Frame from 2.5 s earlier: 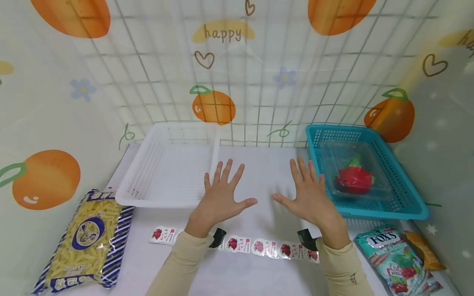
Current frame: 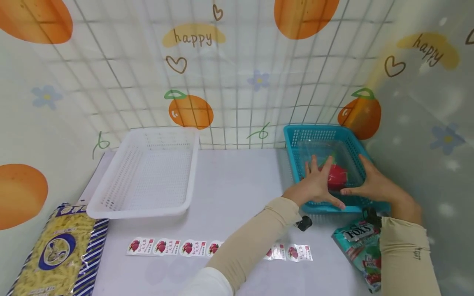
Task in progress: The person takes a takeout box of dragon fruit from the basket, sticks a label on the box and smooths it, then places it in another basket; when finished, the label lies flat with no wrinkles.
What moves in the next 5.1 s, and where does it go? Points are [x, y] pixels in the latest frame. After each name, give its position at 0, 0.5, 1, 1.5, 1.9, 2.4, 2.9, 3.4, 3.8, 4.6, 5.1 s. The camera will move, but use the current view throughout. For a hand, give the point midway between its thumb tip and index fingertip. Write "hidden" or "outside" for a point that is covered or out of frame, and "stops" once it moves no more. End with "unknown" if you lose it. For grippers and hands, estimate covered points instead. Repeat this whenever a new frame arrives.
clear takeout box with dragon fruit: [331, 166] [331, 166] [329, 165] [329, 166] [328, 165] [331, 164] [333, 160] [336, 154] [329, 151] [302, 147] [278, 148]
left hand: [337, 179] [331, 173] [327, 172] [326, 173] [326, 172] [329, 172] [330, 168] [330, 162] [323, 158] [294, 155] [269, 159]
right hand: [348, 171] [345, 170] [343, 173] [341, 174] [340, 174] [343, 172] [346, 169] [346, 164] [340, 159] [311, 157] [286, 158]

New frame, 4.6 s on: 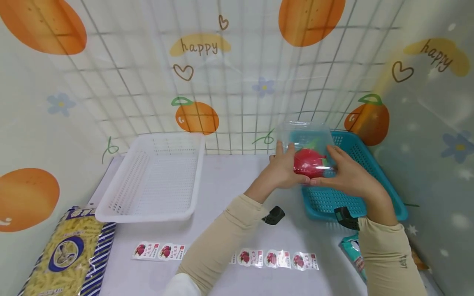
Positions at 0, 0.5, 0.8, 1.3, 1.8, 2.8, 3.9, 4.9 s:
clear takeout box with dragon fruit: [307, 153] [283, 154] [269, 156] [258, 159] [254, 163] [251, 169] [250, 174] [249, 176]
left hand: [299, 160] [274, 164] [260, 166] [250, 168] [246, 171] [243, 177] [242, 181] [242, 182]
right hand: [317, 162] [291, 164] [277, 165] [267, 167] [263, 170] [258, 176] [257, 181] [257, 181]

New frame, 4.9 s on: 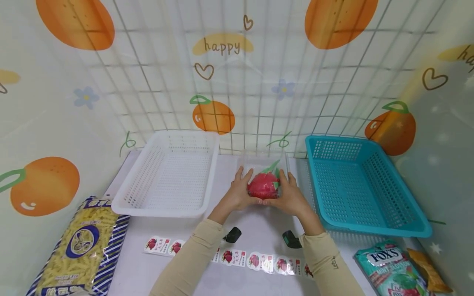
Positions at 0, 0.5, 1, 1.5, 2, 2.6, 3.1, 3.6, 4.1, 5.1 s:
left hand: [256, 184] [255, 184] [254, 185] [260, 207] [265, 243] [271, 264] stops
right hand: [271, 184] [271, 185] [281, 186] [289, 213] [307, 248] [302, 261] [301, 265] stops

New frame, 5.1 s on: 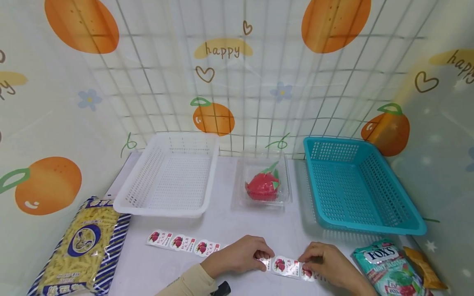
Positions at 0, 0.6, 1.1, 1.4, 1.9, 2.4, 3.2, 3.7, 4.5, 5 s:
strip of dragon fruit labels: [234, 256] [231, 252] [230, 249] [228, 247] [227, 245] [226, 245] [220, 247] [220, 245] [220, 245] [226, 241]
single dragon fruit label: [310, 272] [306, 267] [303, 270] [305, 272] [303, 268] [287, 255] [263, 238] [259, 237] [271, 228] [278, 215]
left hand: [268, 263] [266, 259] [266, 259] [268, 262] [268, 261] [271, 257] [259, 234] [259, 233] [259, 238] [266, 253]
right hand: [299, 264] [296, 262] [298, 265] [299, 267] [296, 257] [284, 245] [265, 230] [259, 227] [276, 219] [282, 208]

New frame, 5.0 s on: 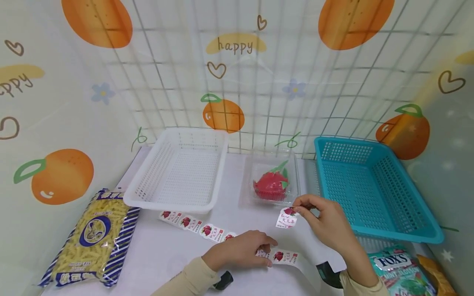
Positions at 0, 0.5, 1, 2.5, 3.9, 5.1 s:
single dragon fruit label: [287, 217] [282, 221] [279, 211] [278, 166] [274, 167] [274, 168]
left hand: [273, 253] [277, 214] [277, 201] [274, 154] [271, 158] [271, 162]
right hand: [291, 209] [284, 213] [280, 211] [281, 176] [279, 176] [281, 171]

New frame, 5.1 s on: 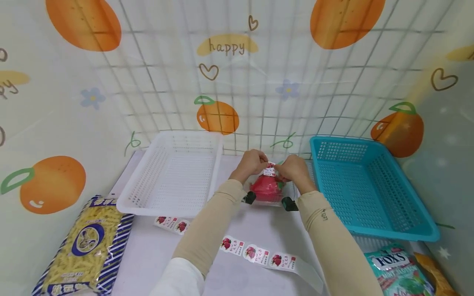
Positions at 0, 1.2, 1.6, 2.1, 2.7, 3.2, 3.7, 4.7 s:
clear takeout box with dragon fruit: [267, 182] [267, 182] [267, 182] [267, 182] [267, 182] [267, 180] [267, 179] [268, 172]
left hand: [266, 163] [261, 161] [248, 168] [247, 177] [253, 185] [252, 185] [252, 183] [253, 177]
right hand: [277, 173] [282, 167] [292, 164] [291, 173] [282, 183] [279, 187] [279, 185] [281, 179]

